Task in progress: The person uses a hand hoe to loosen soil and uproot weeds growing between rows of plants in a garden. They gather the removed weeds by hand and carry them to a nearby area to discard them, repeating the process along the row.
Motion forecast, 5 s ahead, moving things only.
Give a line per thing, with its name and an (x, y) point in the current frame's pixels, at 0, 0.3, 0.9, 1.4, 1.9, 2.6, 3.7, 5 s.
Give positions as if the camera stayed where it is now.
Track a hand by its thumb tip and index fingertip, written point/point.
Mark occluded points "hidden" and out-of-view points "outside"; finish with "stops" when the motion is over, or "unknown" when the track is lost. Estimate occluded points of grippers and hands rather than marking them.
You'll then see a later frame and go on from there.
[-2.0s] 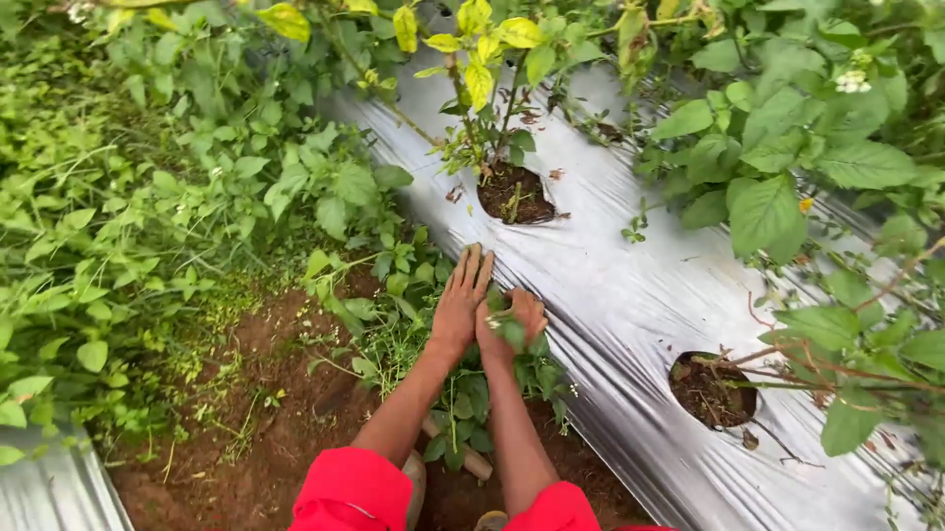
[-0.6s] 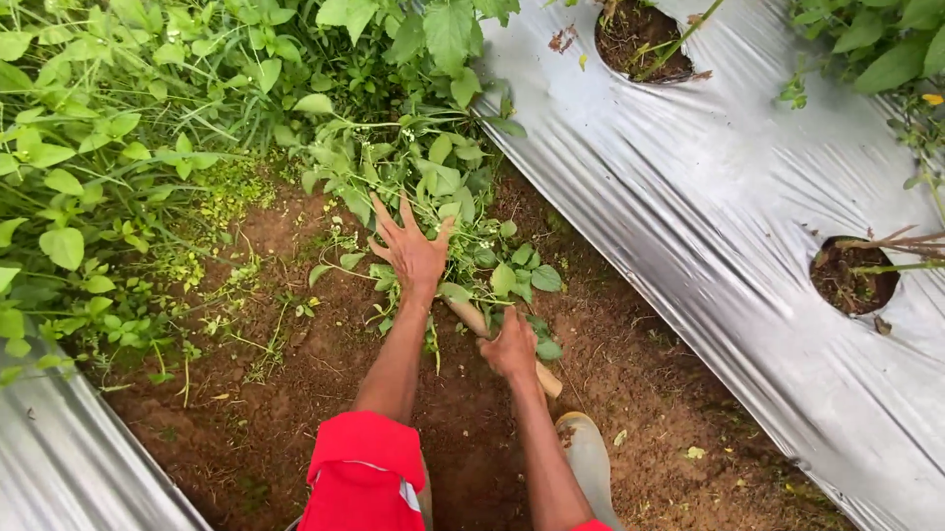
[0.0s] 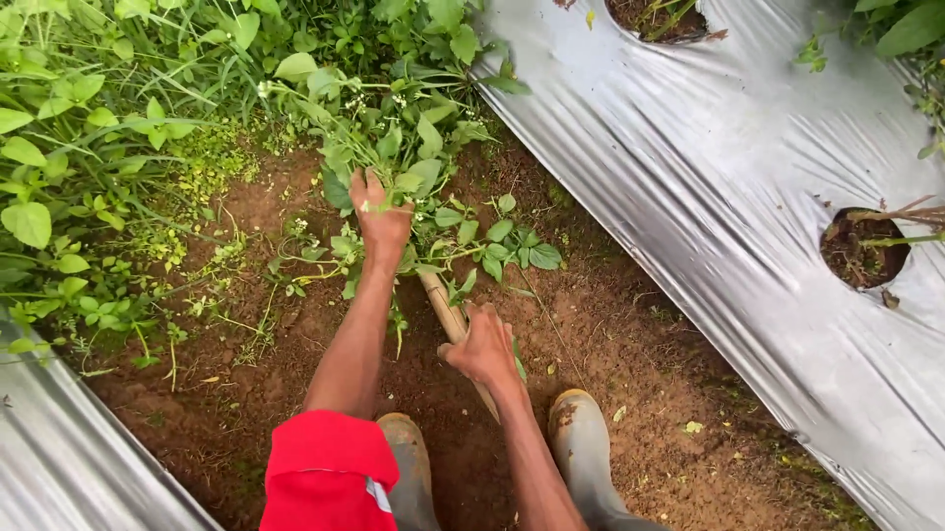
hand hoe with wooden handle: (450, 317) (496, 329) (544, 259) (549, 297) (552, 313) (577, 290) (588, 285) (547, 284)
bunch of pulled weeds: (387, 170) (367, 163) (397, 226) (370, 239) stops
left hand: (381, 174)/(359, 169) (377, 218)/(345, 175) (436, 256)/(388, 222) (497, 201)/(504, 182) (497, 267)/(494, 263) (502, 349)/(522, 318) (539, 231)/(535, 203) (478, 224)/(468, 226)
right hand: (447, 360)/(468, 313) (516, 377)/(506, 323) (523, 268)/(525, 266) (529, 299)/(521, 302) (541, 308)/(535, 311) (565, 298)/(561, 299) (553, 300)/(569, 293) (526, 288)/(549, 287)

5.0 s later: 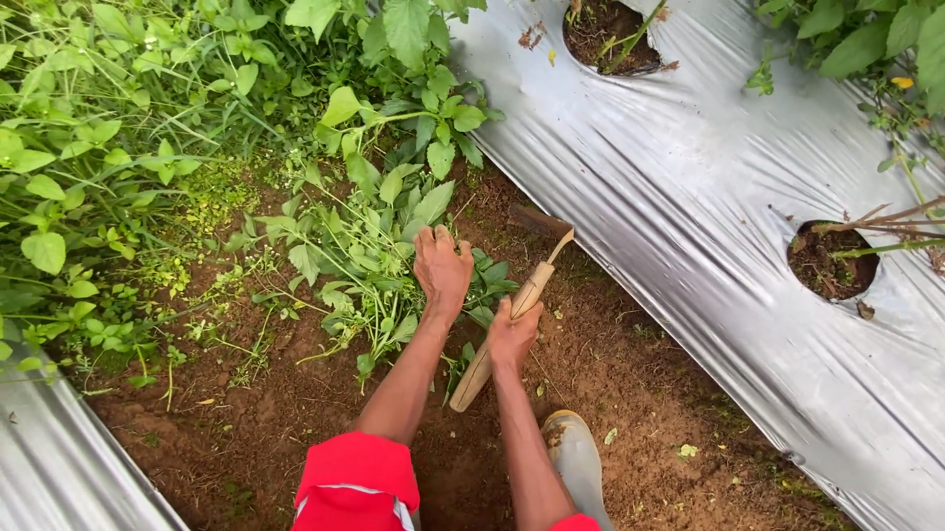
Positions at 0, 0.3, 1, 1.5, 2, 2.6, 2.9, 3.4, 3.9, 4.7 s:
hand hoe with wooden handle: (523, 298) (504, 307) (485, 263) (472, 263) (464, 255) (463, 242) (467, 220) (465, 205) stops
left hand: (460, 245)/(451, 246) (469, 254)/(455, 233) (440, 264)/(411, 232) (435, 251)/(431, 241) (508, 180)/(519, 163) (432, 172)/(427, 178) (451, 177)/(439, 185) (453, 186)/(442, 183) (436, 179)/(451, 188) (438, 180)/(449, 187)
right hand: (506, 304)/(530, 304) (491, 313)/(495, 314) (469, 267)/(478, 270) (450, 279)/(466, 283) (445, 275)/(457, 283) (440, 248)/(461, 248) (449, 228)/(467, 229) (448, 219)/(458, 223) (447, 226)/(483, 216) (448, 229)/(457, 226)

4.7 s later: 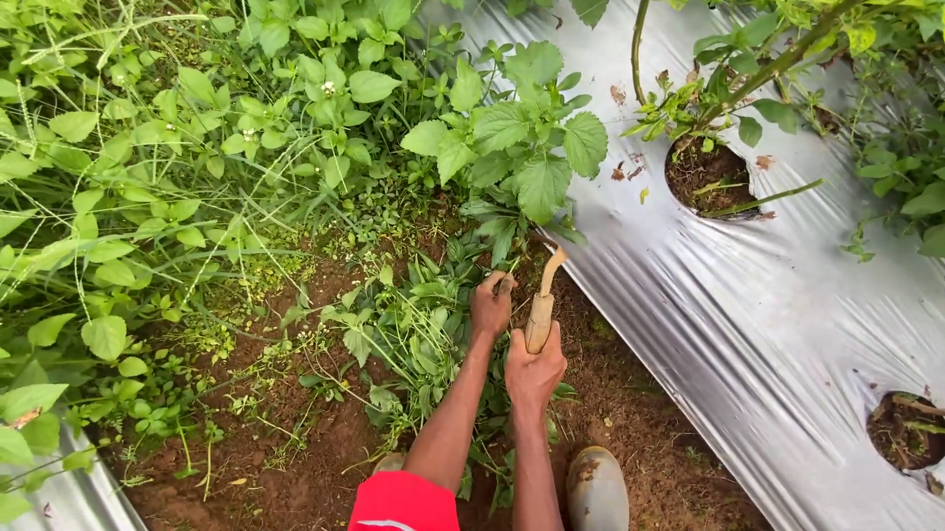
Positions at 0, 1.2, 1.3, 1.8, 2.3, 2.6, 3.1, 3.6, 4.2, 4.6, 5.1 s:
right hand: (519, 340)/(529, 338) (526, 338)/(539, 335) (527, 333)/(540, 333) (529, 337)/(539, 331) (522, 334)/(556, 321) (517, 333)/(549, 322) (526, 340)/(558, 329) (525, 334)/(553, 321) (512, 344)/(540, 331) stops

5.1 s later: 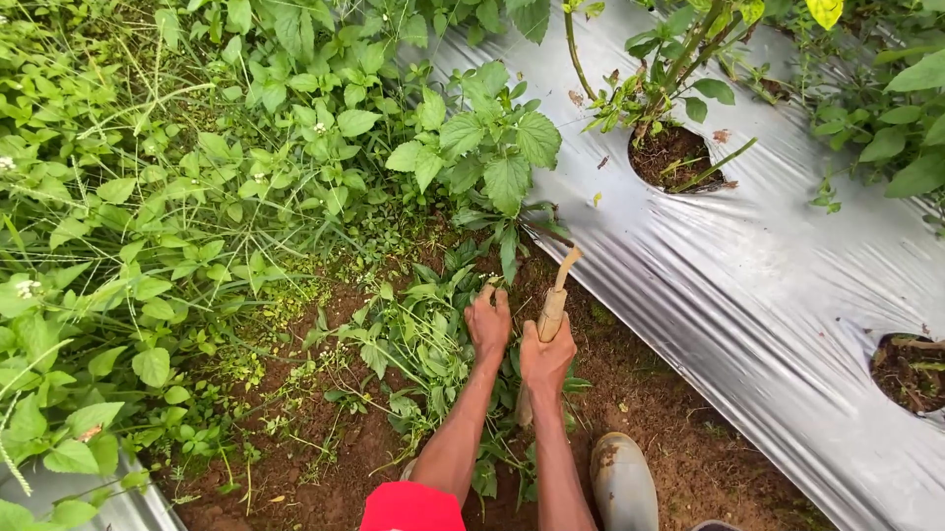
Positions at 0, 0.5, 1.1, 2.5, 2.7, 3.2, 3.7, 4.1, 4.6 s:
hand hoe with wooden handle: (549, 319) (550, 323) (541, 335) (534, 311) (535, 308) (562, 302) (557, 299) (555, 298) (545, 306)
low dark-leaved weed: (508, 227) (508, 227) (508, 227) (481, 267) (478, 264) (460, 263) stops
left hand: (503, 292)/(501, 293) (491, 306)/(488, 308) (524, 280)/(516, 269) (496, 270)/(499, 278) (514, 283)/(505, 286) (518, 226)/(489, 221) (519, 246)/(520, 261) (510, 242)/(509, 241) (507, 277)/(501, 274)
right hand: (530, 327)/(542, 320) (536, 327)/(538, 330) (525, 338)/(526, 335) (512, 321)/(536, 312) (519, 317)/(528, 312) (545, 310)/(547, 317) (539, 307)/(542, 311) (536, 309)/(539, 314) (530, 312)/(531, 315)

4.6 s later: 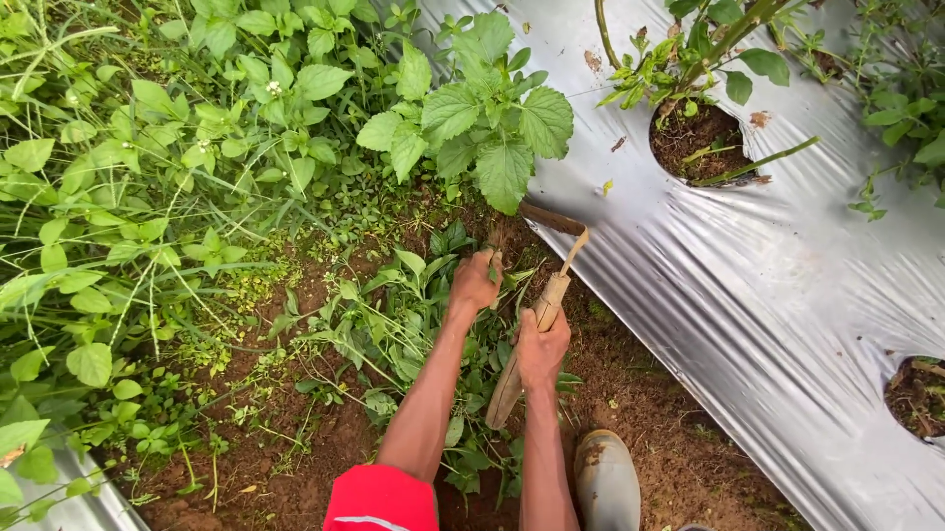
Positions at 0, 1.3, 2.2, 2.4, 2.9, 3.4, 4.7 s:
hand hoe with wooden handle: (545, 310) (522, 358) (505, 348) (500, 354) (519, 294) (511, 282) (524, 284)
tall broad-leaved weed: (475, 115) (475, 115) (475, 115) (475, 115) (336, 120) (347, 134) (380, 187)
left hand: (503, 264)/(496, 258) (494, 310)/(482, 289) (522, 285)/(523, 287) (520, 269)/(546, 253) (446, 208)/(460, 186) (462, 213)/(468, 207) (477, 202)/(475, 208)
right hand: (527, 315)/(529, 319) (514, 345)/(509, 353) (511, 340)/(504, 343) (498, 330)/(489, 341) (504, 290)/(502, 306) (492, 278)/(498, 290) (499, 283)/(502, 299)

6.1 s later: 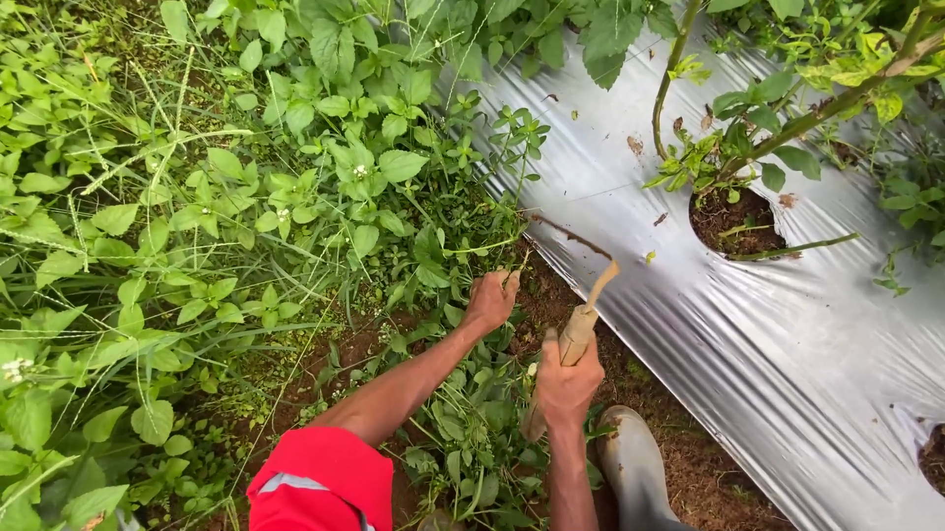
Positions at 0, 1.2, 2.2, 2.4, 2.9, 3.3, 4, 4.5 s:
hand hoe with wooden handle: (573, 336) (546, 349) (543, 330) (519, 329) (535, 346) (539, 331) (525, 318) (521, 344)
left hand: (515, 279)/(507, 277) (513, 297)/(501, 283) (496, 297)/(489, 304) (496, 296)/(486, 307) (495, 337)/(480, 341) (484, 280)/(490, 239) (473, 294)/(471, 300) (467, 321)/(468, 320)
right hand: (555, 335)/(555, 345) (518, 350)/(526, 364) (523, 333)/(529, 339) (496, 338)/(511, 342) (522, 344)/(524, 352) (521, 324)/(523, 344) (503, 318)/(512, 329) (510, 340)/(506, 356)

